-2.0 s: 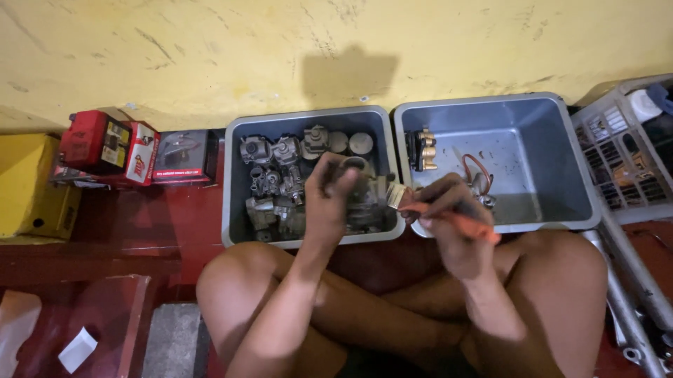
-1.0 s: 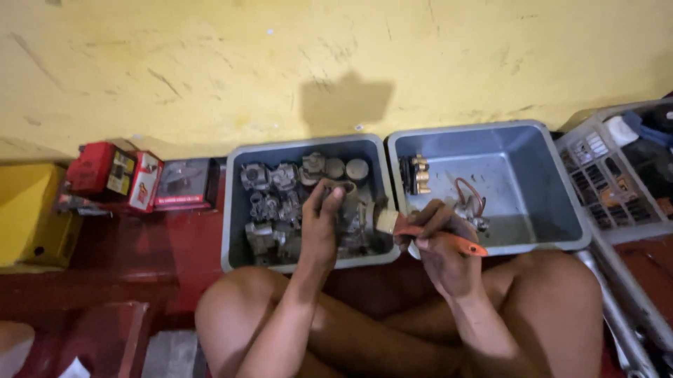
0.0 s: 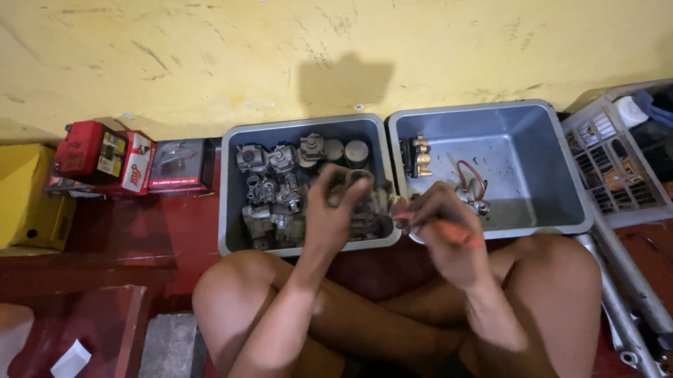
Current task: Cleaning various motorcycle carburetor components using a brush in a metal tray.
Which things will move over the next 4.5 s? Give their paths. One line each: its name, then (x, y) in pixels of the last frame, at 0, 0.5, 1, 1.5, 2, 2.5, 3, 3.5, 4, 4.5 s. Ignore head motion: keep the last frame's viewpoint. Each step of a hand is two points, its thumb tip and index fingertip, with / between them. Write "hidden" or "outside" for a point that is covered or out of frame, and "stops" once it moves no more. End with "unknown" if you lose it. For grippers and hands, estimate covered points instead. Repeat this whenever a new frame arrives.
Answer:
gray metal carburetor body: (361, 200) (359, 224) (356, 202) (365, 207) (356, 215) (360, 203) (357, 214) (356, 209) (370, 194) (373, 203)
orange-handled paintbrush: (426, 219) (420, 235) (414, 243) (428, 232) (421, 232) (406, 244) (422, 223) (475, 200) (467, 198) (430, 219)
left hand: (366, 179)/(360, 181) (350, 183)/(369, 190) (357, 173)/(353, 179) (370, 177)/(367, 183) (352, 181)/(365, 182) (373, 190)/(355, 186) (349, 175)/(358, 183) (324, 167)/(351, 175) (387, 167)/(357, 159) (364, 176)/(375, 172)
right hand: (411, 225)/(416, 229) (426, 248)/(435, 239) (396, 253)/(392, 245) (411, 238)/(415, 241) (422, 242)/(433, 240) (392, 245)/(387, 247) (431, 230)/(439, 224) (459, 198)/(472, 194) (463, 199)/(477, 195) (416, 222)/(426, 219)

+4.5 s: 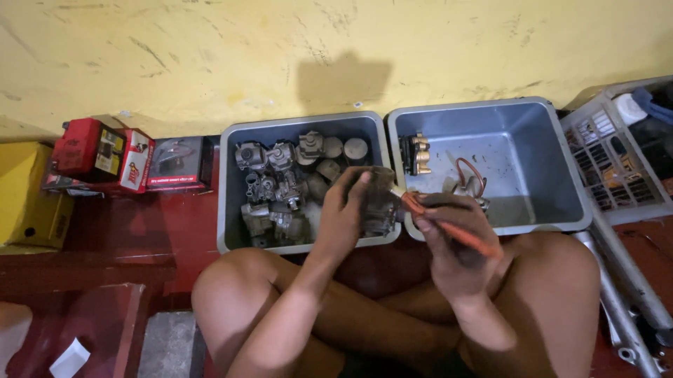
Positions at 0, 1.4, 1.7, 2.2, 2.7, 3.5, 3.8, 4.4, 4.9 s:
gray metal carburetor body: (374, 200) (378, 203) (376, 194) (370, 201) (367, 196) (365, 193) (357, 189) (356, 185) (352, 184)
orange-handled paintbrush: (432, 216) (454, 213) (469, 208) (461, 205) (426, 225) (420, 214) (415, 217) (407, 211) (420, 215)
left hand: (366, 172)/(377, 168) (405, 217)/(390, 180) (397, 207)/(381, 175) (360, 181)/(370, 169) (355, 174)/(364, 166) (358, 171)/(363, 163) (334, 165)/(335, 158) (334, 163)/(331, 157) (327, 152)/(326, 154)
right hand: (418, 219)/(428, 216) (437, 213)/(447, 215) (454, 208)/(454, 219) (447, 207)/(462, 205) (415, 232)/(421, 224) (408, 221)/(417, 215) (399, 224)/(406, 218) (397, 219)/(402, 213) (408, 216)/(409, 213)

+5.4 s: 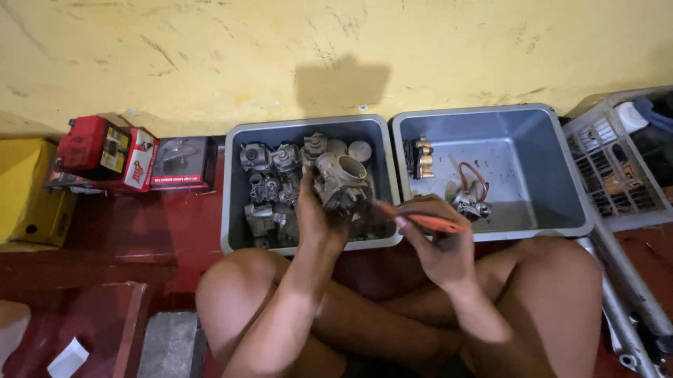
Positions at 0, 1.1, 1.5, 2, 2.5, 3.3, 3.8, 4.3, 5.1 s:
gray metal carburetor body: (342, 183) (356, 186) (352, 183) (363, 182) (341, 180) (362, 192) (369, 190) (368, 184) (358, 182)
orange-handled paintbrush: (408, 216) (405, 223) (425, 216) (429, 226) (437, 211) (416, 225) (445, 236) (433, 223) (418, 221)
left hand: (303, 157)/(323, 164) (340, 164)/(334, 161) (337, 146)/(337, 156) (331, 147)/(340, 155) (306, 163)/(321, 166) (332, 167)/(338, 177) (342, 163)/(350, 169) (352, 162)/(333, 172) (364, 180)/(354, 180)
right hand: (399, 221)/(403, 214) (396, 222)/(399, 218) (412, 217)/(421, 208) (417, 221)/(424, 222) (429, 200)/(429, 207) (406, 220)/(406, 222) (441, 239)/(435, 237) (422, 218)/(421, 214) (412, 216)/(414, 212)

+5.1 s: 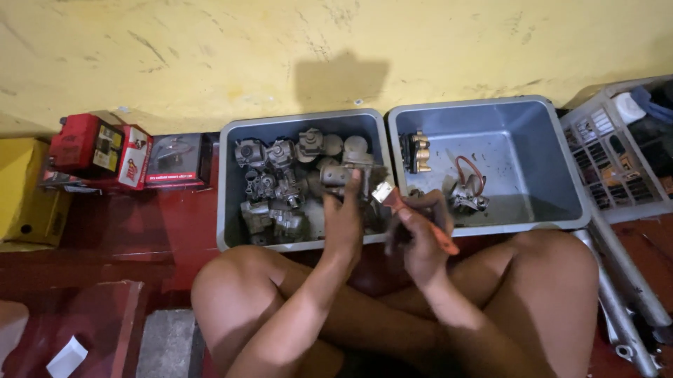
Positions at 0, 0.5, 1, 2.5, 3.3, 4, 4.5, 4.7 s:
gray metal carburetor body: (351, 176) (376, 184) (351, 168) (346, 197) (365, 199) (358, 194) (348, 201) (359, 205)
orange-handled paintbrush: (411, 214) (436, 209) (435, 205) (436, 201) (457, 217) (448, 198) (442, 208) (431, 216)
left hand: (357, 174)/(347, 175) (396, 187)/(365, 166) (355, 168)/(330, 149) (307, 169)/(335, 170) (397, 204)/(378, 180) (387, 203)/(367, 179) (311, 167)/(344, 166) (329, 175)/(362, 170)
right hand: (405, 209)/(407, 205) (438, 200)/(426, 199) (431, 203)/(425, 199) (428, 199)/(429, 193) (464, 222)/(449, 220) (428, 204)/(428, 196) (438, 207)/(434, 201) (428, 220)/(430, 208)

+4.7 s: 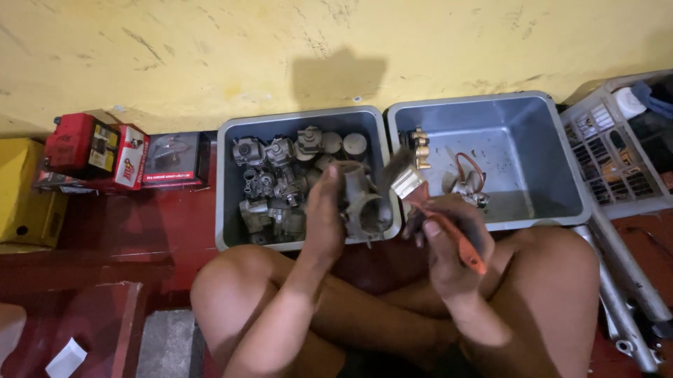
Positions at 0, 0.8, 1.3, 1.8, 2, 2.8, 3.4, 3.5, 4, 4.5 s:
gray metal carburetor body: (361, 204) (374, 216) (377, 221) (375, 216) (372, 217) (379, 215) (378, 217) (377, 219) (364, 230) (363, 231)
orange-handled paintbrush: (433, 214) (429, 220) (433, 223) (430, 214) (408, 237) (424, 224) (433, 221) (435, 219) stops
left hand: (330, 173)/(363, 169) (341, 177)/(374, 178) (344, 179)/(376, 201) (339, 175)/(372, 189) (359, 182)/(376, 188) (341, 175)/(367, 200) (343, 176)/(372, 196) (344, 177)/(375, 195) (344, 181)/(375, 165) (345, 181)/(377, 168)
right hand: (430, 219)/(432, 207) (423, 217)/(419, 208) (427, 219)/(422, 212) (422, 215)/(416, 210) (399, 248)/(396, 235) (422, 223)/(413, 218) (432, 221)/(424, 214) (433, 217)/(425, 212) stops

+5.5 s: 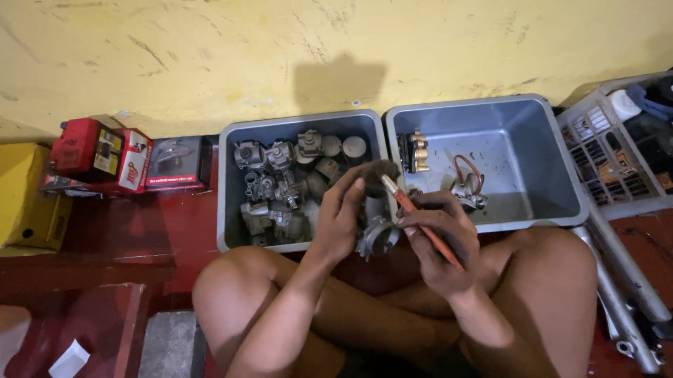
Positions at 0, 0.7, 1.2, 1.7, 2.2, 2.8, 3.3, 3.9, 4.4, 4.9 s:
gray metal carburetor body: (375, 219) (363, 207) (359, 204) (358, 203) (357, 202) (348, 196) (346, 191) (357, 210) (359, 209) (357, 200)
orange-handled paintbrush: (416, 218) (409, 218) (403, 228) (402, 229) (388, 239) (411, 201) (440, 205) (429, 223) (418, 217) (402, 240)
left hand: (357, 179)/(376, 162) (334, 173)/(356, 189) (324, 170)/(351, 184) (321, 169)/(352, 180) (329, 171)/(351, 179) (322, 151)/(314, 154) (322, 156)/(335, 158) (354, 168)/(340, 163) (354, 175)/(361, 171) (346, 167)/(348, 170)
right hand: (411, 220)/(401, 222) (406, 226)/(393, 229) (399, 231)/(388, 243) (394, 237)/(390, 244) (384, 248)/(379, 253) (407, 214)/(399, 208) (432, 217)/(434, 194) (422, 228)/(415, 221) (422, 214)/(410, 209) (388, 241)/(379, 235)

